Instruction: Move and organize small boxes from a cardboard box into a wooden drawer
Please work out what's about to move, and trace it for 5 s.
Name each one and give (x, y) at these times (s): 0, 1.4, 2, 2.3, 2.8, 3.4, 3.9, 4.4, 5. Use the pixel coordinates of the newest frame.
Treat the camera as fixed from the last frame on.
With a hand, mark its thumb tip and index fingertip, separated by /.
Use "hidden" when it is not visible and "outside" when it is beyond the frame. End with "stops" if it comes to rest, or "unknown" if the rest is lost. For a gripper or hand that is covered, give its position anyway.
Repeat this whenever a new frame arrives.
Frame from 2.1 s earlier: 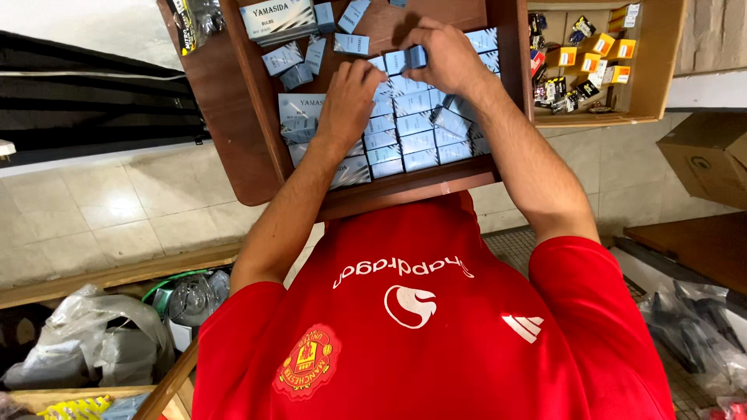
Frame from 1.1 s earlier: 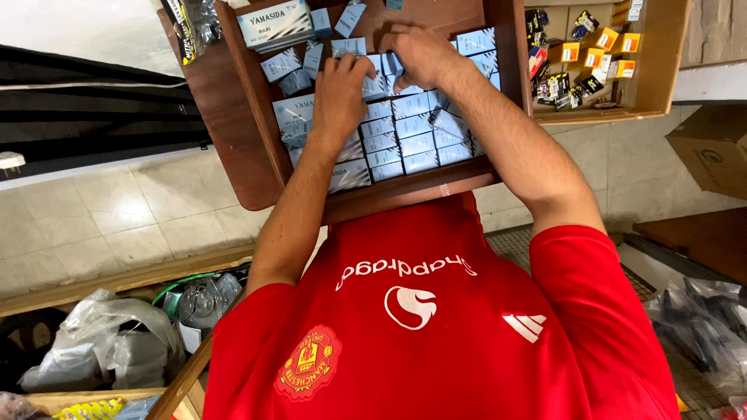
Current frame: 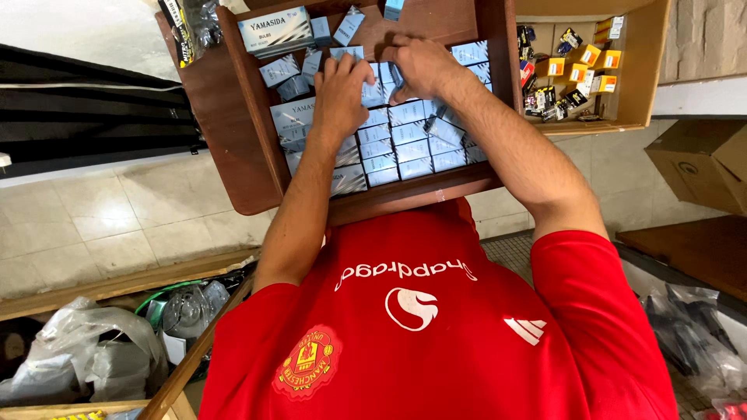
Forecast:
small light-blue bulb box: (394, 75) (395, 74) (397, 78) (396, 78) (380, 83) (377, 83) (376, 77) (433, 83) (439, 121)
left hand: (350, 107)/(368, 86) (362, 108)/(372, 81) (372, 101)/(370, 62) (358, 89)/(370, 70) (331, 92)/(343, 77) (346, 123)/(335, 95) (334, 129)/(325, 114) (287, 142)/(298, 133) (330, 156)/(331, 126)
right hand: (393, 105)/(380, 57) (394, 106)/(383, 58) (394, 108)/(382, 64) (396, 107)/(379, 62) (381, 107)/(365, 73) (378, 108)/(361, 72) (375, 104)/(358, 63) (422, 106)/(422, 77) (428, 134)/(439, 108)

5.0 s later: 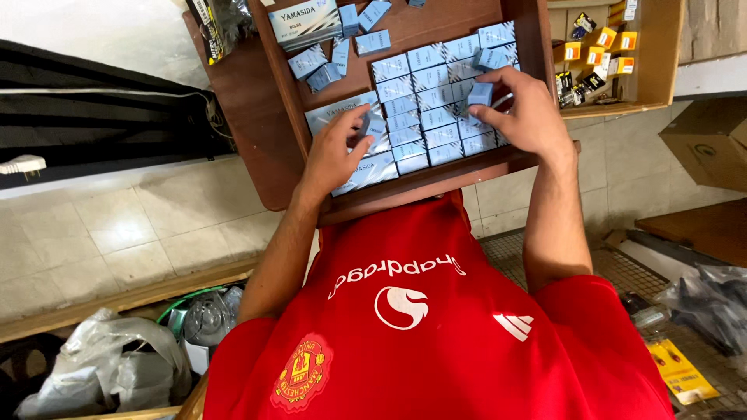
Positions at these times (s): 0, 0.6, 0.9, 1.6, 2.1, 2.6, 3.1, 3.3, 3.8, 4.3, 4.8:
small light-blue bulb box: (480, 96) (435, 129) (408, 119) (470, 109) (458, 121) (439, 146) stops
small light-blue bulb box: (371, 121) (401, 135) (365, 149) (392, 151) (427, 142) (423, 151) stops
small light-blue bulb box: (488, 104) (488, 104) (488, 104) (484, 94) (471, 119) (461, 140) (461, 140) (461, 140) (461, 140) hidden hidden
small light-blue bulb box: (495, 57) (495, 57) (495, 57) (495, 57) (495, 57) (483, 56) (478, 120) (486, 121) (473, 129) (458, 129) (467, 142)
small light-blue bulb box: (323, 77) (323, 77) (323, 77) (323, 77) (323, 77) (323, 77) hidden hidden hidden hidden (394, 65)
small light-blue bulb box: (340, 56) (340, 56) (340, 56) (340, 56) (340, 56) (340, 56) (340, 56) (340, 56) (347, 54) (349, 67) (400, 47)
left hand: (370, 138)/(370, 108) (394, 147)/(392, 113) (362, 159)/(357, 128) (390, 159)/(391, 128) (436, 146)/(422, 128) (394, 107)/(393, 96) (343, 82)/(333, 48) (344, 78)/(338, 37) (343, 78)/(342, 36) (342, 86)/(340, 41) (402, 86)/(395, 28)
right hand: (470, 109)/(480, 82) (434, 134)/(442, 111) (406, 139)/(413, 110) (472, 116)/(478, 77) (455, 143)/(461, 107) (469, 93)/(473, 58) (477, 133)/(482, 114) (476, 139)/(475, 123) (469, 152)/(452, 130) (452, 148)/(438, 124) (461, 104)/(464, 61)

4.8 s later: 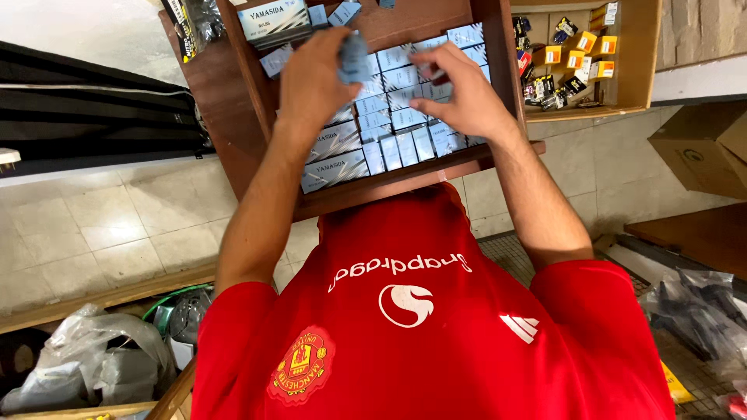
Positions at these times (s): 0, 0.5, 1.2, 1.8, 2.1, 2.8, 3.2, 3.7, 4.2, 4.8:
small light-blue bulb box: (351, 68) (399, 95) (403, 101) (407, 105) (432, 104) (417, 94) (417, 92) (416, 94) (419, 98) (429, 129)
small light-blue bulb box: (355, 50) (454, 87) (440, 141) (436, 137) (437, 144) stops
left hand: (360, 88)/(350, 32) (426, 110)/(418, 59) (422, 96)/(418, 88) (417, 100)/(417, 88) (427, 102)/(426, 80) (405, 95)/(405, 81) (406, 94)/(406, 82) (404, 97)/(404, 88) (418, 100)/(410, 88) (412, 133)/(405, 107)
right hand: (412, 107)/(412, 65) (457, 120)/(445, 62) (447, 162)/(434, 120) (435, 164)/(422, 120) (435, 130)/(431, 82) (422, 116)/(443, 94) (418, 121)/(439, 96) (423, 125)/(437, 102) (436, 119)/(439, 103) (435, 157)/(416, 113)

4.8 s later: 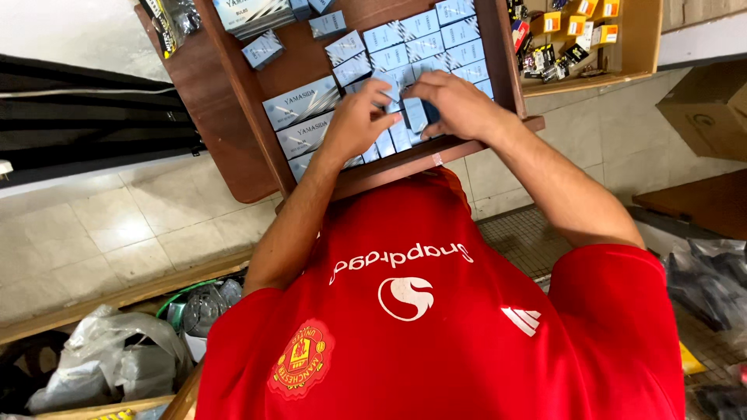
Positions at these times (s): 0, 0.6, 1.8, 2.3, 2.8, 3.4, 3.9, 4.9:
small light-blue bulb box: (327, 23) (327, 23) (327, 23) (327, 23) (327, 23) (327, 23) (313, 25) (465, 57)
small light-blue bulb box: outside outside outside outside outside outside outside (470, 42)
small light-blue bulb box: (261, 49) (261, 49) (261, 49) (261, 49) (261, 49) hidden hidden (352, 25)
small light-blue bulb box: (416, 113) (427, 113) (451, 114) stops
left hand: (399, 118)/(390, 91) (398, 131)/(403, 113) (391, 95)/(397, 62) (346, 74)/(346, 50) (342, 83)/(345, 64) (277, 61)/(278, 36) (271, 69)/(271, 38) (364, 29)/(353, 13)
right hand: (424, 142)/(402, 97) (424, 134)/(419, 104) (405, 96)/(399, 60) (455, 119)/(463, 102) (358, 74)/(338, 41) (335, 77)/(325, 34) (313, 42)/outside (452, 70)/(472, 41)

